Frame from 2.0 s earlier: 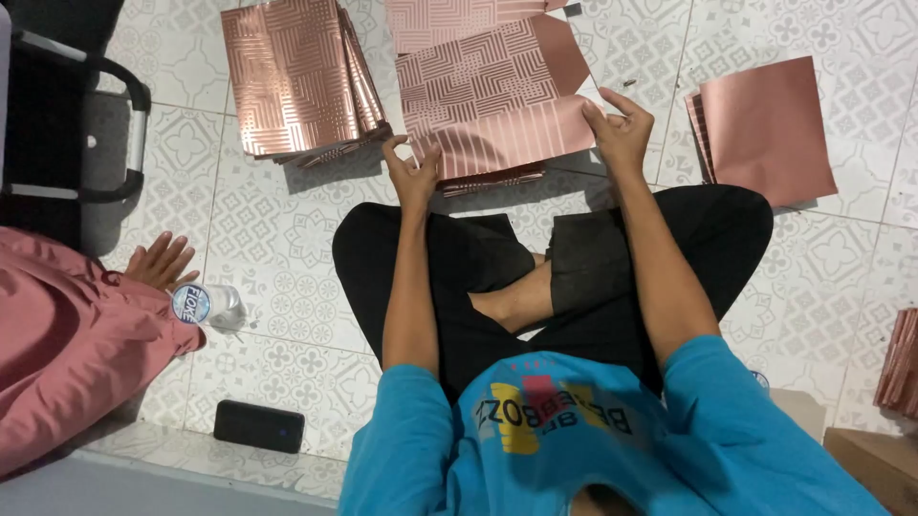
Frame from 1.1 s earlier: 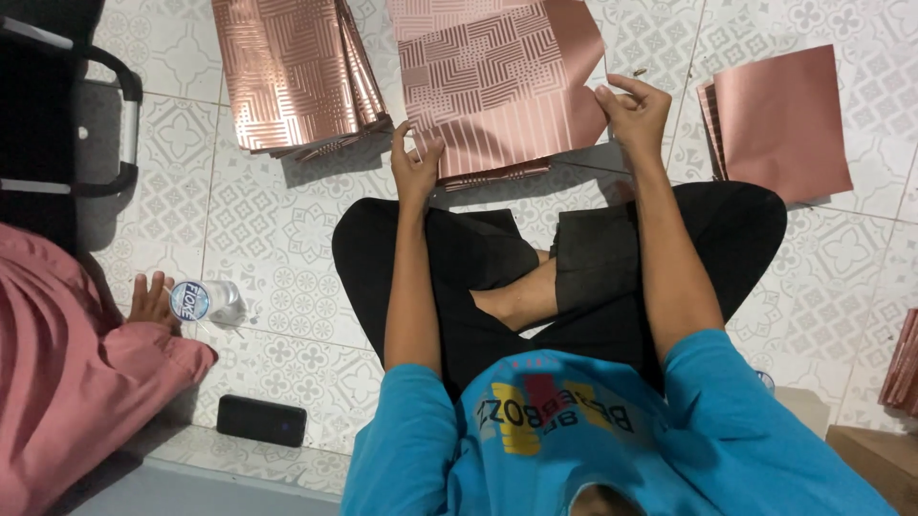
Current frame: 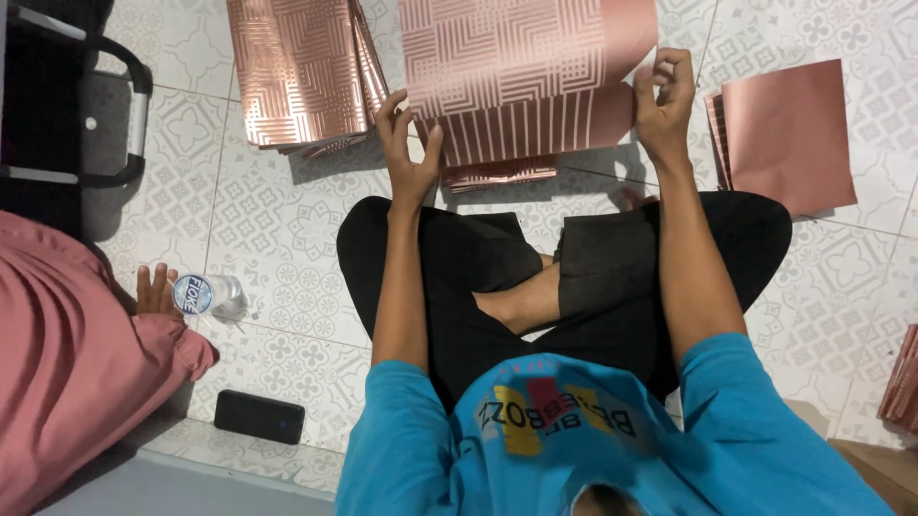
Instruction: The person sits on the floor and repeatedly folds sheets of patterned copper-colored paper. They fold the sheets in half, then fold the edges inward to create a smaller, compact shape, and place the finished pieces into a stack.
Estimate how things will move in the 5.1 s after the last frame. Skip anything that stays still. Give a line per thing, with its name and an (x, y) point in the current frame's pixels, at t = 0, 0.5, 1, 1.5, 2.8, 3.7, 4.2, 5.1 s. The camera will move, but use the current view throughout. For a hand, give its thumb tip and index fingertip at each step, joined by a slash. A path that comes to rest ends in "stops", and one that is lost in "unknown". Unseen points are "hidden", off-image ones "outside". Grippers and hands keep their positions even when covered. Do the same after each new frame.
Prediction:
patterned copper-pink paper bag: (525, 69) (521, 47) outside (499, 37) (506, 14) (510, 59) outside (501, 46)
left hand: (435, 125)/(424, 106) (431, 84)/(384, 41) (427, 14)/(405, 35) (435, 91)/(415, 103) (499, 50)/(498, 25) (496, 35)/(498, 32) (500, 9)/(504, 2) (492, 108)/(485, 99)
right hand: (642, 66)/(648, 70) (635, 17)/outside outside (561, 71)/(597, 24) (519, 33)/(514, 25) (523, 27)/(520, 24) outside/(526, 1) (508, 100)/(508, 91)

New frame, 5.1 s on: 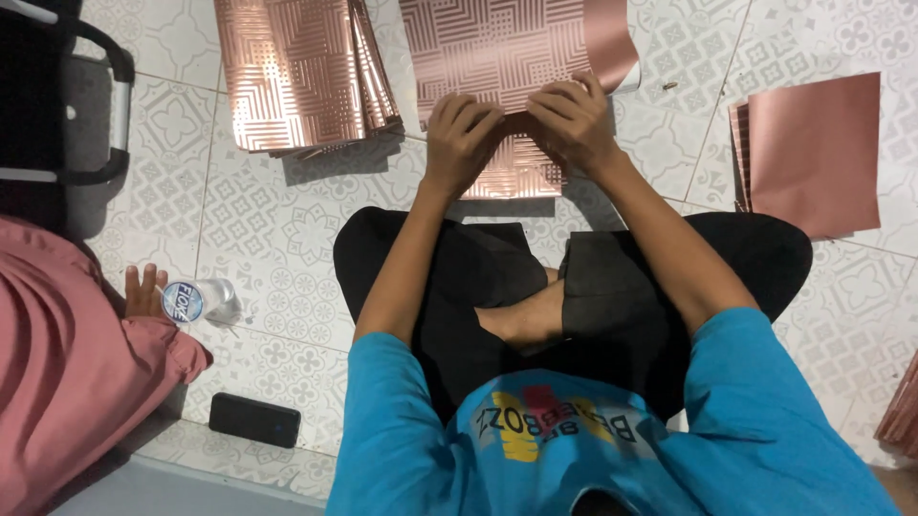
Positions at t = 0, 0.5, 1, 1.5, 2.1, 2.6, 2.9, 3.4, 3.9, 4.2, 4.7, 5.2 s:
patterned copper-pink paper bag: (519, 54) (557, 34) (599, 72) (607, 72) (606, 75) (592, 88) (594, 90) (547, 91) (553, 75) (561, 100) (562, 100) (499, 120)
left hand: (506, 121)/(500, 113) (526, 84)/(523, 79) (551, 81)/(550, 75) (546, 88)/(545, 85) (544, 88)/(538, 85) (544, 94)/(538, 89) (522, 86)/(521, 89) (400, 66)/(402, 65) (422, 72)/(431, 79) (546, 96)/(538, 61) (535, 95)/(534, 92) (485, 82)/(504, 82)
right hand: (524, 113)/(525, 103) (536, 87)/(550, 79) (576, 80)/(577, 69) (571, 84)/(568, 76) (572, 86)/(571, 77) (554, 96)/(556, 86) (563, 89)/(566, 84) (640, 46)/(642, 56) (568, 77)/(569, 73) (568, 99)/(556, 91) (579, 84)/(576, 86) (622, 57)/(620, 61)

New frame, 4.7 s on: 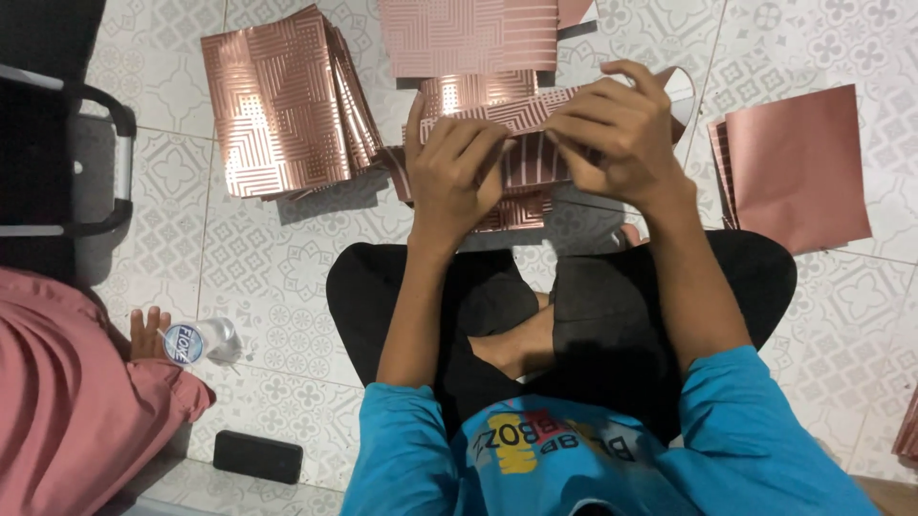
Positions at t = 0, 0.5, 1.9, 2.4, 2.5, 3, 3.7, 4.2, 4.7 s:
patterned copper-pink paper bag: (534, 140) (474, 162) (482, 172) (462, 164) (464, 163) (462, 156) (453, 143) (500, 99) (488, 97)
left hand: (507, 137)/(506, 135) (460, 127)/(477, 126) (518, 131)/(522, 132) (508, 135)/(529, 127) (498, 144)/(526, 128) (537, 129)/(536, 124) (500, 122)/(476, 123) (447, 132)/(424, 114) (433, 143)/(408, 112)
right hand: (548, 125)/(545, 127) (586, 99)/(585, 102) (537, 126)/(540, 128) (541, 124)/(541, 122) (547, 122)/(551, 121) (550, 125)/(556, 124) (569, 107)/(580, 105) (461, 247)/(463, 240) (577, 88)/(585, 44)

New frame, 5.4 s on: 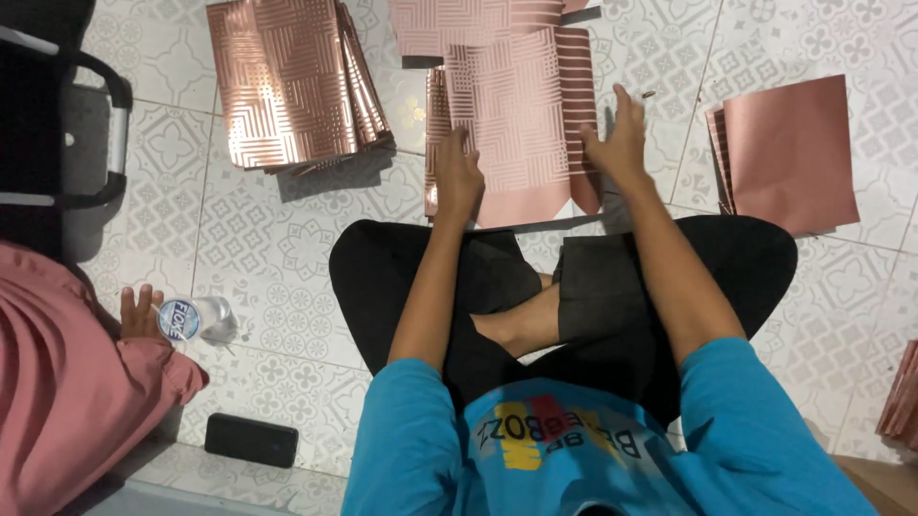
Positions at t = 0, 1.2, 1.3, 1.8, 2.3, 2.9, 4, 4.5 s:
patterned copper-pink paper bag: (519, 129) (520, 133) (519, 131) (522, 120) (521, 114) (512, 109) (517, 123) (513, 129)
left hand: (471, 152)/(467, 128) (496, 156)/(472, 122) (494, 154)/(470, 121) (490, 151)/(467, 128) (462, 141)/(436, 121) (446, 136)/(433, 127) (473, 128)/(453, 109) (527, 155)/(522, 122)
right hand: (585, 126)/(616, 83) (576, 139)/(583, 103) (583, 128)/(590, 99) (597, 108)/(592, 111) (604, 99)/(595, 104) (612, 96)/(608, 92) (590, 116)/(594, 113) (578, 158)/(579, 128)

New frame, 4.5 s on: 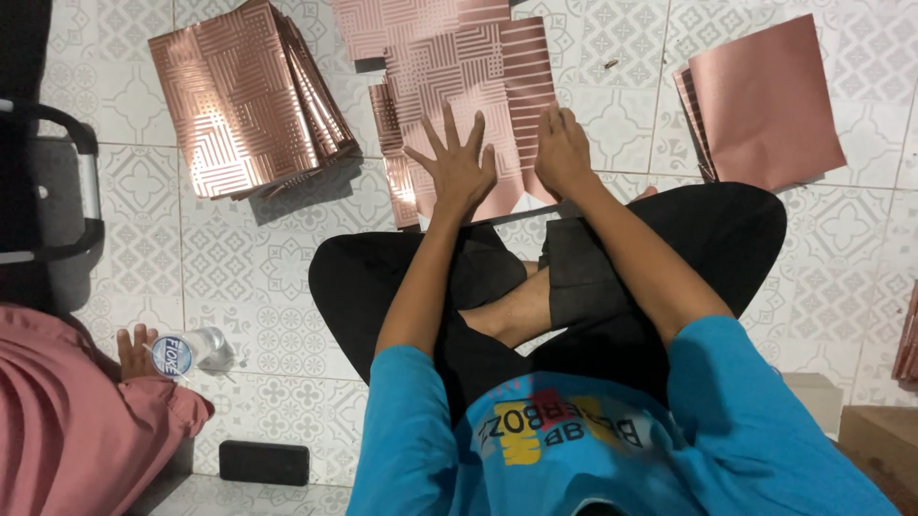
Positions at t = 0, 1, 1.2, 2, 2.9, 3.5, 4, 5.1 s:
patterned copper-pink paper bag: (476, 123) (478, 129) (479, 130) (482, 127) (481, 121) (475, 124) (475, 126) (489, 108)
left hand: (492, 148)/(483, 115) (517, 164)/(483, 113) (517, 166)/(483, 116) (514, 154)/(481, 107) (526, 160)/(476, 105) (429, 138)/(401, 119) (430, 136)/(418, 125) (428, 145)/(450, 129)
right hand: (547, 143)/(544, 112) (532, 83)/(540, 43) (536, 71)/(534, 23) (560, 155)/(541, 120) (570, 191)/(546, 121) (538, 138)/(549, 98) (524, 109)/(542, 112) (585, 58)/(561, 72)

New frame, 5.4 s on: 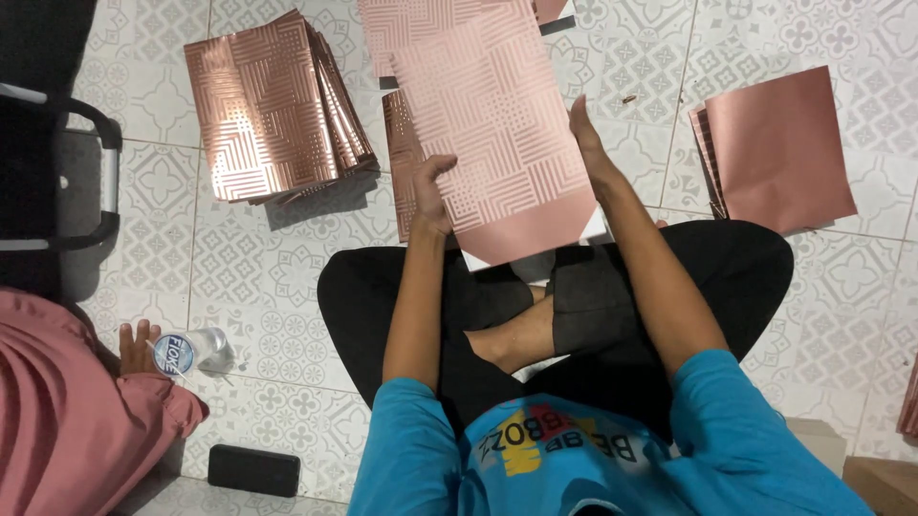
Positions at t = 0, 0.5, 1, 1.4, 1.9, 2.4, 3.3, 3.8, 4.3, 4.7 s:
patterned copper-pink paper bag: (496, 135) (499, 107) (491, 121) (459, 100) (452, 96) (457, 103) (462, 122) (462, 113) (468, 94) (453, 110)
left hand: (453, 160)/(467, 154) (450, 142)/(427, 122) (456, 145)/(431, 124) (425, 118)/(394, 98) (430, 127)/(403, 130) (436, 140)/(424, 136) (452, 208)/(433, 134) (459, 202)/(423, 149) (417, 147)/(409, 133) (433, 179)/(407, 158)
right hand: (577, 95)/(518, 113) (558, 114)/(558, 102) (532, 126)/(543, 92) (491, 100)/(516, 42) (475, 112)/(509, 79) (479, 124)/(489, 121) (500, 208)/(486, 131) (487, 158)/(503, 113) (522, 110)/(533, 84) (516, 131)/(524, 101)

